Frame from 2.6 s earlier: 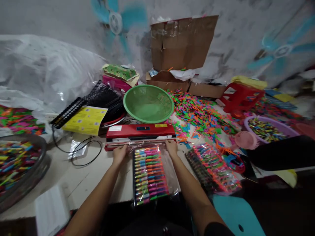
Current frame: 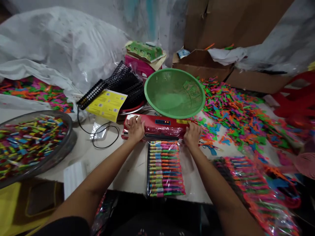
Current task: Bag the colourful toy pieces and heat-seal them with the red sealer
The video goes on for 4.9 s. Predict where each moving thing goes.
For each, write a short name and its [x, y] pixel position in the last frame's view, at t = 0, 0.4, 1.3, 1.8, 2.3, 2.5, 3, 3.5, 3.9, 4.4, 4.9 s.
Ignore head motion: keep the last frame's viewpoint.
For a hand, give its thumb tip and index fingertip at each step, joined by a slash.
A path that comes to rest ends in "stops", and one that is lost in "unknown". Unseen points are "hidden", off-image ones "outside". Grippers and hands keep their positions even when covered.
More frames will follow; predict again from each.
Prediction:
left hand: [143, 122]/[141, 117] [144, 123]/[141, 113] [144, 122]/[141, 112] [144, 124]/[138, 114] [147, 129]/[145, 124] [149, 119]/[147, 114] [149, 122]/[144, 113] [149, 122]/[145, 112] [150, 122]/[144, 112] [150, 123]/[143, 112] [155, 145]/[158, 148]
right hand: [187, 128]/[187, 123] [187, 128]/[189, 121] [185, 127]/[185, 124] [187, 123]/[186, 124] [186, 120]/[186, 120] [188, 120]/[186, 120] [189, 127]/[188, 121] [182, 129]/[184, 130] [185, 126]/[184, 129] [185, 122]/[184, 124] [181, 125]/[181, 127]

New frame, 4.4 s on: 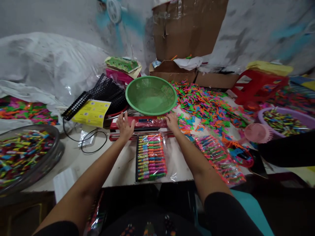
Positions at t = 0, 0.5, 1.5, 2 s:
left hand: [133, 122]/[126, 114] [140, 139]/[144, 143] [144, 142]/[144, 142] [145, 145]/[145, 141]
right hand: [164, 118]/[164, 119] [161, 120]/[162, 122] [185, 109]/[182, 111] unknown

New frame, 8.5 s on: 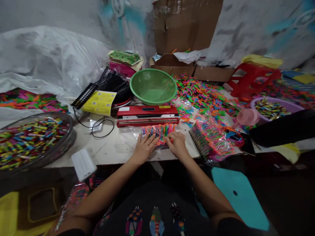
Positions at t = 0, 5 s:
rack of colourful toy pieces: [157, 134] [168, 133]
wide clear plastic bag: [148, 134] [98, 128]
right hand: [165, 137]/[166, 141] [119, 99]/[121, 103]

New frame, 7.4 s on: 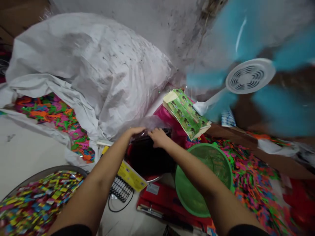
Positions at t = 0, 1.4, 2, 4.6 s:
wide clear plastic bag: [145, 125] [150, 134] [150, 134] hidden
yellow label sheet: [129, 174] [148, 150] [147, 154] [147, 154]
narrow clear plastic bag: hidden hidden [120, 194] outside
left hand: [148, 126]/[148, 132] [110, 198]/[103, 192] unknown
right hand: [153, 145]/[148, 135] [164, 150]/[175, 141] [124, 202]/[123, 185] outside

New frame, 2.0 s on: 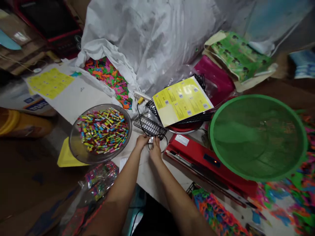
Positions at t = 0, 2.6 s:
narrow clear plastic bag: [150, 142] outside
right hand: [153, 149]/[153, 137] outside

